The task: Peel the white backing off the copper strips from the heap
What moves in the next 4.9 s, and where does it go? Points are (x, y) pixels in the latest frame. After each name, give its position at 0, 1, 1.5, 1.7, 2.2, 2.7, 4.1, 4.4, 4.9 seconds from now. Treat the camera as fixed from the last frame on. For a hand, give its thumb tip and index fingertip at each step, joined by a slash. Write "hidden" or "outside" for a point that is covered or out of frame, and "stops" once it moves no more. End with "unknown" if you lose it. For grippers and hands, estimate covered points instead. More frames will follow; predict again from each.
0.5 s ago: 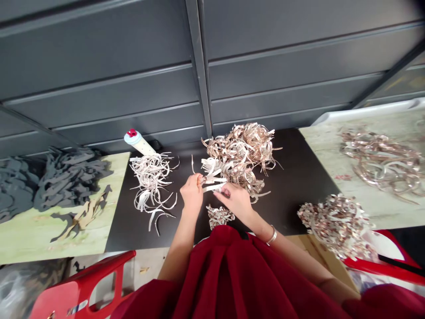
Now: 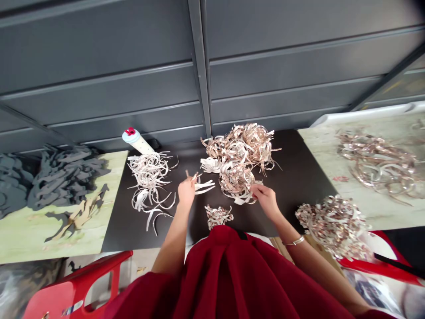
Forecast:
long white-backed copper strip: (205, 184) (214, 191) (211, 197) (224, 193) (196, 210) (198, 220) (223, 223) (223, 230) (209, 194)
thin curled copper strip: hidden hidden (199, 208) (200, 199) stops
left hand: (196, 179)/(197, 181) (203, 189)/(207, 181) (198, 194)/(201, 191) (178, 193)/(181, 192) (187, 189)/(190, 180) (194, 196)/(200, 194) (210, 210)/(214, 198) (205, 209)/(211, 200) (207, 201)/(207, 212)
right hand: (248, 189)/(245, 194) (225, 208)/(223, 208) (225, 198)/(223, 199) (228, 193)/(229, 196) (215, 200)/(213, 197) (224, 202)/(222, 206) (211, 208)/(216, 216) (210, 211)/(219, 216) (224, 193)/(223, 201)

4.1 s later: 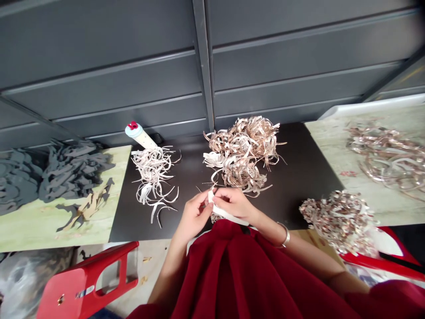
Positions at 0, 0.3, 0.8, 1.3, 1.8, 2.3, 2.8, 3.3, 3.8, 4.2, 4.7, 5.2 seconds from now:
long white-backed copper strip: (226, 215) (225, 222) (212, 187) (223, 209) (216, 201) (219, 205) (201, 209) (208, 208) (192, 195) (179, 217) (206, 241) (209, 248)
short white strip piece: hidden hidden hidden hidden hidden (236, 184) (238, 199) (240, 213) hidden hidden hidden hidden
left hand: (213, 202)/(216, 191) (208, 202)/(214, 192) (210, 193)/(210, 205) (212, 197)/(207, 211) (212, 203)/(203, 214) (213, 211)/(206, 220) (198, 197)/(193, 209) (196, 193)/(197, 204) (203, 197)/(197, 191) (213, 202)/(210, 207) (214, 206)/(220, 212) (215, 208)/(220, 217)
right hand: (213, 200)/(218, 208) (213, 203)/(222, 208) (227, 186)/(226, 194) (219, 195)/(213, 196) (225, 181)/(227, 185) (241, 177)/(240, 183) (244, 211)/(244, 215) (240, 203)/(238, 208) (222, 204)/(227, 214) (217, 202)/(220, 214) (219, 204)/(215, 212) (222, 204)/(220, 211)

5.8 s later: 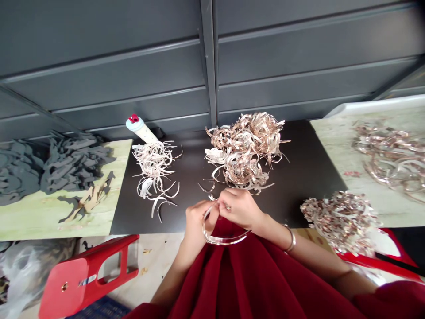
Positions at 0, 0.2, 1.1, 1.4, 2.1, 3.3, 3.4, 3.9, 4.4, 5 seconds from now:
long white-backed copper strip: (211, 239) (206, 242) (196, 245) (198, 246) (209, 180) (214, 176) (217, 181) (215, 203) (218, 207) (211, 215)
left hand: (218, 205)/(222, 216) (215, 205)/(220, 215) (217, 207)/(220, 217) (217, 209)/(218, 220) (221, 208)/(217, 221) (214, 209)/(218, 224) (212, 209)/(215, 226) (225, 219)/(223, 199) (228, 218)/(221, 198) (222, 210)/(217, 203)
right hand: (224, 202)/(224, 208) (222, 202)/(219, 207) (224, 201)/(222, 207) (223, 203)/(223, 209) (217, 210)/(222, 214) (220, 205)/(221, 213) (222, 204)/(223, 213) (219, 210)/(219, 210) (228, 207)/(216, 204) (231, 208)/(215, 202)

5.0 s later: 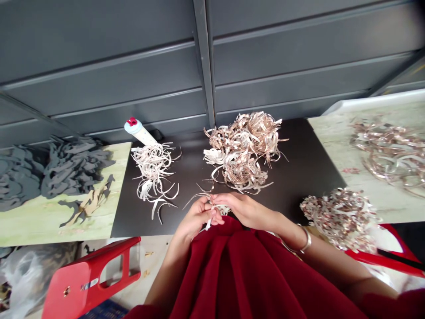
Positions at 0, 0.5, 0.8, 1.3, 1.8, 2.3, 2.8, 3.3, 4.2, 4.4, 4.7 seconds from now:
long white-backed copper strip: (210, 215) (211, 217) (217, 203) (225, 200) (215, 211) (215, 204) (217, 203) (215, 202) (215, 204) (213, 201) (187, 207)
left hand: (220, 211)/(216, 204) (215, 227)/(216, 216) (218, 205)/(217, 210) (215, 211)/(217, 220) (213, 214)/(213, 222) (216, 213)/(222, 209) (219, 215)/(222, 205) (217, 206)/(221, 203) (215, 202)/(221, 202) (214, 203)/(219, 204) (208, 201)/(214, 197)
right hand: (229, 208)/(213, 202) (240, 199)/(239, 194) (236, 204)/(233, 199) (250, 185)/(260, 184) (213, 210)/(219, 207) (216, 210)/(222, 214) (223, 207)/(230, 211) (223, 203)/(216, 201) (231, 203)/(213, 202) (227, 203)/(214, 201) (235, 197)/(222, 196)

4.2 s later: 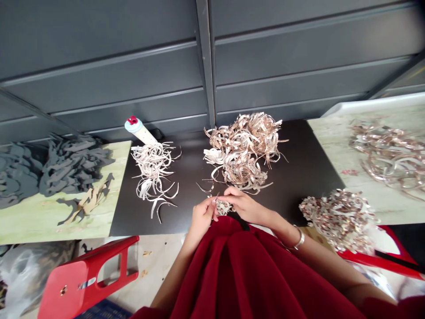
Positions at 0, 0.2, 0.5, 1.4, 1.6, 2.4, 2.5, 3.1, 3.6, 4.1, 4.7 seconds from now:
long white-backed copper strip: (215, 204) (213, 201) (187, 206) (195, 202) (201, 201) (212, 250) (215, 250) (220, 246) (220, 246) (223, 243) (224, 240)
left hand: (215, 201)/(221, 202) (214, 202)/(219, 204) (208, 201)/(214, 196) (217, 212)/(226, 200) (208, 214)/(215, 212) (215, 207)/(219, 214) (215, 207)/(220, 215) (213, 208)/(219, 217) (215, 209)/(219, 219) (215, 206)/(216, 220) (215, 205)/(215, 219)
right hand: (231, 202)/(213, 201) (227, 203)/(214, 200) (235, 196)/(223, 195) (224, 189)/(224, 196) (226, 188)/(226, 195) (222, 205)/(221, 211) (221, 205)/(224, 212) (220, 206)/(224, 213) (221, 205)/(224, 212) (220, 202)/(225, 210) (221, 200)/(226, 208)

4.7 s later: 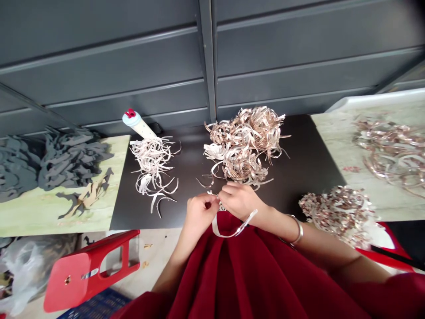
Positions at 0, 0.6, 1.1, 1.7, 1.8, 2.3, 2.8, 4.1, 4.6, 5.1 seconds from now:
long white-backed copper strip: (223, 236) (217, 240) (213, 202) (217, 212) (214, 206) (215, 190) (198, 192) (160, 192) (154, 195) (154, 202)
left hand: (214, 201)/(214, 215) (213, 200)/(218, 207) (212, 201)/(211, 207) (216, 211)/(213, 221) (214, 209)/(212, 220) (215, 208)/(218, 216) (215, 212)/(219, 221) (162, 199)/(163, 202) (161, 198)/(160, 197) (205, 192)/(207, 186)
right hand: (221, 196)/(226, 204) (218, 197)/(219, 198) (217, 201)/(218, 205) (216, 207)/(218, 212) (217, 207)/(217, 210) (225, 203)/(218, 210) (229, 198)/(225, 201) (224, 196)/(223, 198) (234, 193)/(233, 195) (223, 197)/(222, 198)

